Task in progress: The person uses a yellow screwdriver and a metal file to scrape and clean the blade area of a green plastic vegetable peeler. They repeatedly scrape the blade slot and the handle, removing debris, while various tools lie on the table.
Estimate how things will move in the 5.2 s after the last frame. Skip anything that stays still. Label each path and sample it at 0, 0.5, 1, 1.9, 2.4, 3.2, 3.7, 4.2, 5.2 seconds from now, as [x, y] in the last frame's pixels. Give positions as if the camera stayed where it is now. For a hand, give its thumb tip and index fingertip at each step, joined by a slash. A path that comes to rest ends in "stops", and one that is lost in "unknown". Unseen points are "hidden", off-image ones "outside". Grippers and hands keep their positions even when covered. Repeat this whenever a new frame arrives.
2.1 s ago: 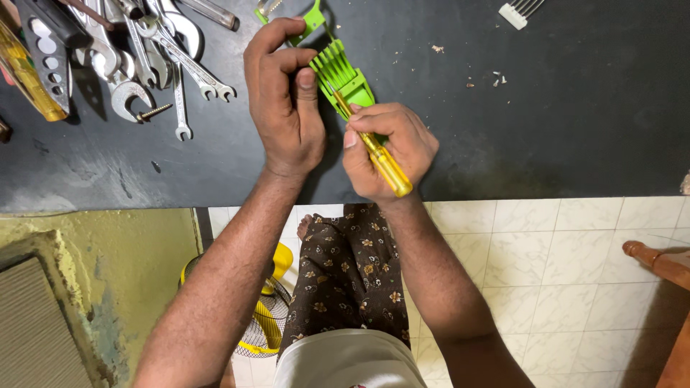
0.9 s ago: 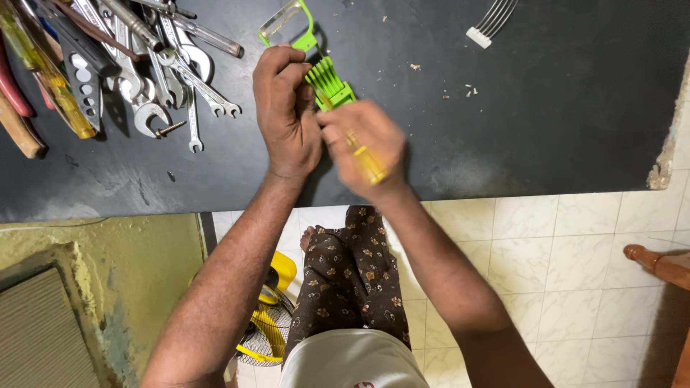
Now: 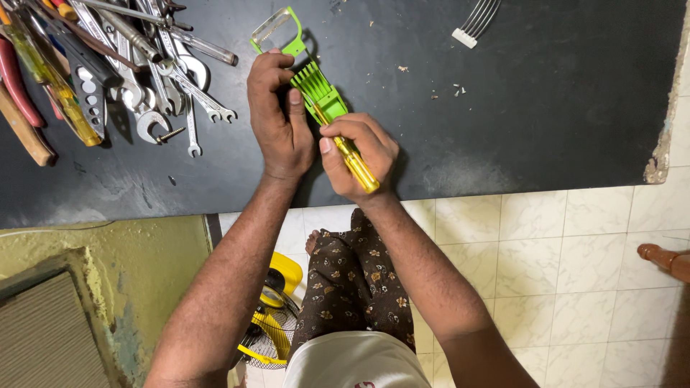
green plastic vegetable peeler: [313, 86] [316, 87] [306, 85] [297, 83] [323, 111] [292, 87] [290, 85] [295, 74] [307, 84]
slim yellow screwdriver: [345, 149] [361, 125] [343, 99] [342, 125] [88, 4] outside stops
yellow and steel gas lighter: [129, 32] [129, 32] [129, 32] [129, 32] [129, 32] [0, 4] outside outside outside
left hand: [295, 88]/[291, 75] [295, 89]/[292, 77] [291, 89]/[284, 70] [294, 84]/[275, 60] [309, 93]/[286, 65] [299, 91]/[271, 63] [296, 90]/[270, 65] [301, 79]/[275, 51] [312, 94]/[291, 65]
right hand: [326, 136]/[331, 127] [343, 107]/[348, 99] [329, 93]/[354, 57] [341, 116]/[355, 93] [153, 2]/outside [71, 133]/[15, 91] [77, 95]/[46, 61] [90, 41]/[69, 20] [122, 14]/outside

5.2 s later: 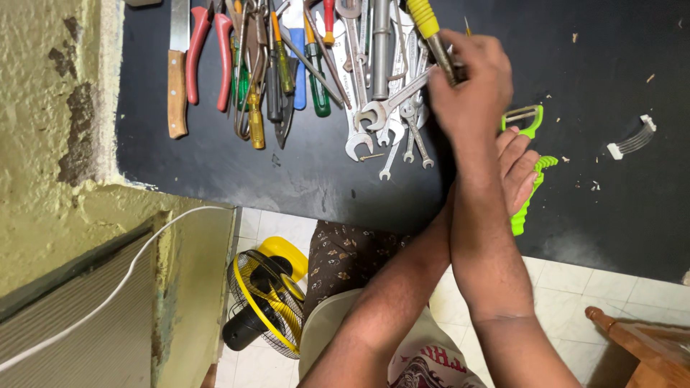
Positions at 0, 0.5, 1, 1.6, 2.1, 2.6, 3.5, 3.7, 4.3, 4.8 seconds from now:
green plastic vegetable peeler: [537, 170] [537, 175] [537, 179] [537, 165] [543, 161] [553, 158] [552, 159] [555, 152] [563, 146] [563, 145]
yellow and steel gas lighter: [426, 22] [479, 32] [481, 14] stops
long steel hex key: [310, 69] [310, 69] [310, 69] [310, 69] [322, 48] [339, 42] [284, 96] [318, 86] [329, 65] [354, 46]
red-handled pliers: [210, 38] [210, 38] [210, 38] [210, 38] [210, 38] [210, 38] [210, 38] [220, 23] [216, 30] [216, 30]
yellow-handled screwdriver: [256, 121] [256, 121] [256, 121] [256, 121] [256, 121] [256, 121] [273, 113] [314, 108] [318, 105] [322, 119]
green-handled screwdriver: [241, 86] [241, 86] [241, 86] [241, 86] [241, 86] [241, 86] [259, 67] [284, 57] [265, 78] [265, 78]
large open-ended steel wrench: [401, 97] [420, 99] [435, 89] [453, 76] stops
left hand: [534, 177]/[530, 153] [531, 180]/[528, 159] [528, 185]/[532, 165] [535, 170]/[535, 148] [541, 169]/[541, 144] [551, 167]/[553, 142] [549, 169]/[551, 144] [554, 164]/[556, 140] [559, 163]/[561, 132] [557, 161]/[560, 132]
right hand: [433, 69]/[439, 37] [441, 80]/[452, 53] [401, 94]/[411, 79] [335, 85]/[332, 57] [358, 80]/[379, 51] [362, 59]/[365, 50] [310, 109]/[307, 98] [346, 95]/[345, 90] [355, 80]/[355, 76] [384, 58]/[384, 53]

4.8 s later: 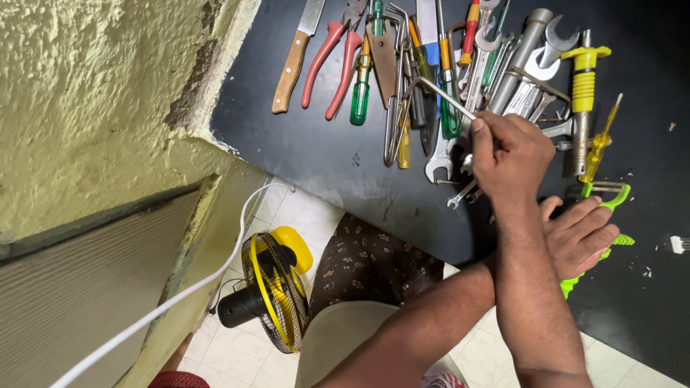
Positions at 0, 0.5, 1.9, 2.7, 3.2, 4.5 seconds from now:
green plastic vegetable peeler: [610, 242] [605, 239] [582, 266] [573, 269] [579, 269] [584, 270]
thin metal file: hidden hidden [643, 357] [587, 349] [599, 328] [583, 332]
long steel hex key: [451, 101] [442, 88] [430, 104] stops
left hand: [599, 255]/[611, 229] [595, 250]/[606, 226] [573, 280]/[589, 253] [566, 274]/[585, 252] [570, 278]/[590, 255] [572, 278]/[600, 250]
right hand: [483, 121]/[482, 117] [464, 111]/[468, 99] [646, 354]/[630, 322] [585, 347]/[589, 336] [601, 325]/[598, 312] [585, 319]/[586, 312]

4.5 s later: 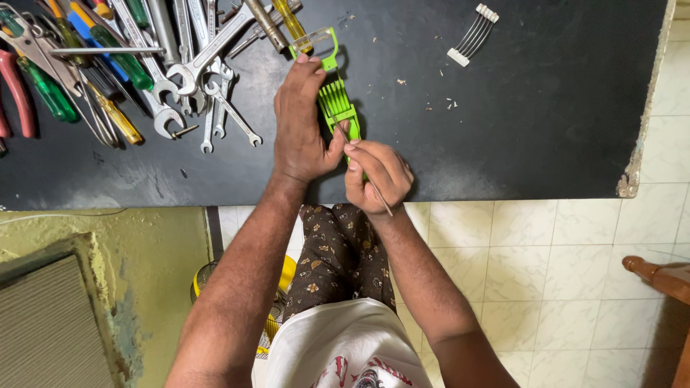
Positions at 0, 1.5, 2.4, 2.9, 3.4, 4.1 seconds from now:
thin metal file: [364, 170] [404, 157] [370, 161] [377, 152] [357, 139] [411, 127]
left hand: [342, 120]/[320, 70] [349, 117]/[304, 55] [342, 121]/[314, 83] stops
right hand: [355, 156]/[351, 148] [400, 161]/[397, 152] [360, 147]/[348, 137] [366, 138]/[349, 128] [347, 131]/[335, 125] [410, 139]/[406, 123]

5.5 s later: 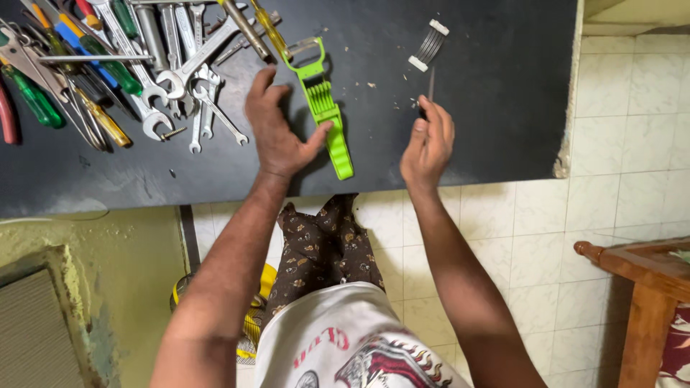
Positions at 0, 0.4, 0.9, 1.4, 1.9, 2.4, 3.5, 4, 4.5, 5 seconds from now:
green plastic vegetable peeler: [321, 106] [342, 86] [330, 21] outside [393, 37] [352, 130] [365, 135] [352, 192] [309, 236] [285, 258]
thin metal file: [429, 106] [431, 105] [435, 100] [430, 104] hidden hidden hidden [405, 174] [366, 219] [333, 250]
left hand: [333, 123]/[288, 87] [344, 148]/[313, 118] [322, 101]/[299, 60] [352, 70]/[356, 68] [337, 113]/[344, 98] [291, 182]/[298, 161] [293, 199]/[304, 179] [293, 199]/[303, 180] [279, 199]/[290, 180] [279, 182]/[283, 166]
right hand: [422, 120]/[422, 102] [425, 114]/[421, 96] [428, 116]/[422, 98] [418, 125]/[416, 110] [412, 131]/[413, 114] [404, 132]/[401, 120] [410, 144]/[400, 110] [376, 209]/[390, 145] [322, 289]/[346, 199] [265, 357]/[296, 248]

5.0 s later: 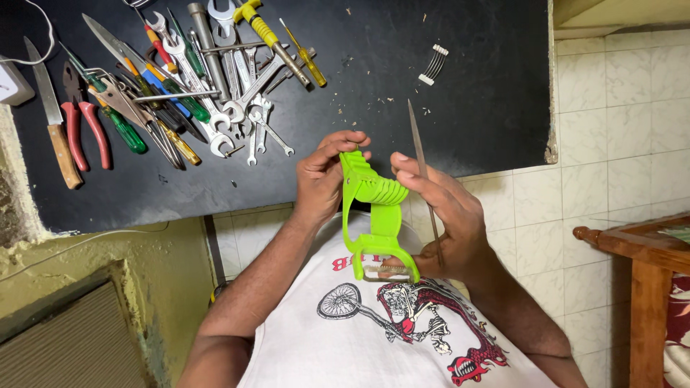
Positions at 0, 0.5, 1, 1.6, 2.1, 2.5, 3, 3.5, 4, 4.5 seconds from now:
green plastic vegetable peeler: [373, 205] [372, 199] [369, 201] [374, 205] [399, 177] [375, 122] [378, 82] [336, 117] [362, 196] [361, 171]
thin metal file: [424, 177] [424, 213] [422, 223] [428, 232] [451, 168] [493, 176] [486, 170] [496, 180] [454, 275] [395, 269]
left hand: [352, 160]/[355, 147] [343, 155]/[333, 110] [334, 152]/[330, 124] [358, 171]/[357, 164] [371, 192]/[373, 155] [366, 143]/[363, 126] [373, 99]/[373, 93] [316, 144]/[353, 129] [330, 215]/[387, 167] [342, 236]/[406, 177]
right hand: [377, 263]/[402, 175] [388, 266]/[402, 233] [395, 267]/[396, 243] [399, 258]/[401, 248] [433, 184]/[435, 156] [481, 176]/[480, 155] [476, 184]/[476, 164] [483, 186]/[487, 161] [473, 295]/[443, 265] [392, 281]/[388, 271]

